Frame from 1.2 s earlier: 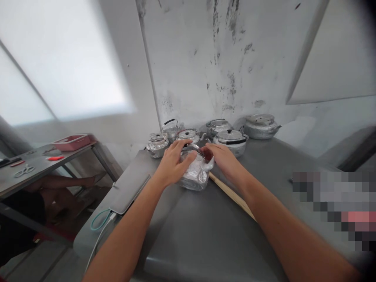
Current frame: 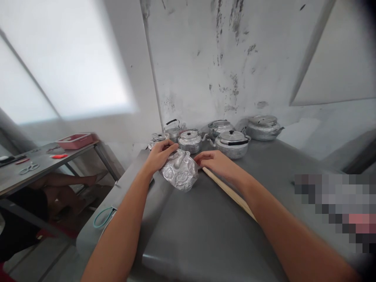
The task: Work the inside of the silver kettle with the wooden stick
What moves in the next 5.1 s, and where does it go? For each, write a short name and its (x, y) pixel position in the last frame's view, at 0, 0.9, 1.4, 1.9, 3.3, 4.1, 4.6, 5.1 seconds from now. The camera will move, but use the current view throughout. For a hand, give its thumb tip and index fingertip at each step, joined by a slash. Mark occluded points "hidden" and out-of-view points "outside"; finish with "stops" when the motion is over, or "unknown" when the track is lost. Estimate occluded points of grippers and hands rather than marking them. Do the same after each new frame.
dented silver kettle without lid: (180, 170) (183, 168) (182, 167) (182, 165) (181, 168) (178, 173) (185, 171) (191, 174)
wooden stick with hammer head: (228, 190) (228, 190) (228, 190) (228, 190) (228, 190) (227, 189) (260, 188) (219, 213)
left hand: (179, 144)/(177, 151) (175, 138)/(180, 145) (175, 139)/(179, 145) (172, 139)/(176, 147) (174, 139)/(179, 145) (173, 149)/(175, 155) (182, 151)/(186, 150) (190, 156)/(195, 152)

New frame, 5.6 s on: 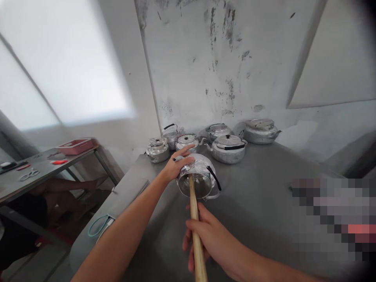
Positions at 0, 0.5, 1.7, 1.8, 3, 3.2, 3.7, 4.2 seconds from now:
wooden stick with hammer head: (196, 223) (197, 210) (199, 202) (201, 202) (202, 208) stops
left hand: (194, 158)/(198, 151) (193, 155)/(197, 152) (192, 156)/(196, 153) (192, 156)/(196, 154) (194, 153)/(198, 155) (194, 156)/(198, 155) (195, 156)/(197, 158) (192, 157)/(194, 158)
right hand: (187, 223)/(183, 214) (190, 203)/(185, 210) (192, 202)/(191, 219) (195, 200)/(193, 218) (197, 206)/(194, 218) (195, 206)/(193, 219) (196, 208)/(194, 223) (194, 208)/(193, 225)

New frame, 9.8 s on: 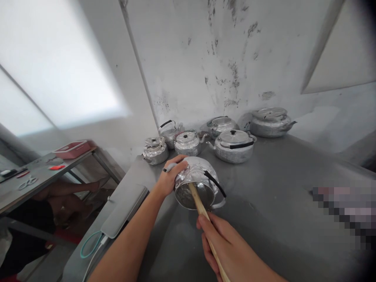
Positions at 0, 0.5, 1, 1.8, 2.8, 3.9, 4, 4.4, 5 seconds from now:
right hand: (200, 219)/(195, 236) (198, 223)/(198, 244) (200, 218)/(200, 240) (202, 216)/(199, 235) (202, 216)/(200, 236) (200, 217)/(198, 236) (201, 218)/(197, 236) (201, 215)/(197, 232) (199, 214)/(197, 231)

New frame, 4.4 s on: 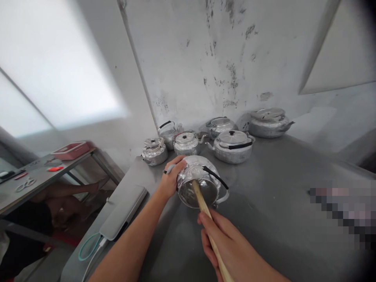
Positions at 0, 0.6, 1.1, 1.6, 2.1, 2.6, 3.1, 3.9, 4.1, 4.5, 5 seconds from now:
dented silver kettle without lid: (199, 182) (199, 182) (198, 181) (195, 183) (190, 187) stops
wooden stick with hammer head: (206, 217) (206, 217) (204, 219) (205, 222) (204, 223) (210, 221) stops
left hand: (186, 161)/(192, 162) (186, 161)/(192, 162) (186, 160)/(192, 161) (179, 165)/(185, 158) (207, 184)/(202, 161) (217, 186)/(205, 164) (216, 178)/(204, 161) (215, 177)/(204, 154) (210, 179)/(203, 157) (213, 180)/(210, 165) (214, 183)/(213, 166)
right hand: (200, 216)/(196, 232) (198, 215)/(196, 232) (199, 218)/(195, 235) (200, 219)/(197, 236) (197, 219)/(195, 236) (202, 218)/(204, 240) (201, 220)/(203, 242) (201, 220)/(204, 242) (200, 220)/(202, 242) (200, 215)/(201, 236) (201, 221)/(203, 243)

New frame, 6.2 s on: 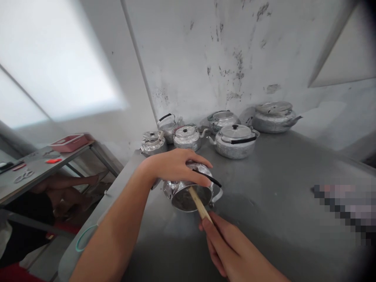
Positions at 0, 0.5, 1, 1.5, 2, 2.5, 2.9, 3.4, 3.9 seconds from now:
left hand: (214, 182)/(216, 169) (220, 191)/(219, 172) (214, 179)/(213, 168) stops
right hand: (201, 216)/(199, 238) (202, 215)/(201, 234) (204, 217)/(202, 240) (206, 215)/(204, 236) (205, 215)/(203, 237) (204, 215)/(204, 238) (205, 214)/(200, 231) (205, 214)/(198, 229) (204, 213)/(197, 225)

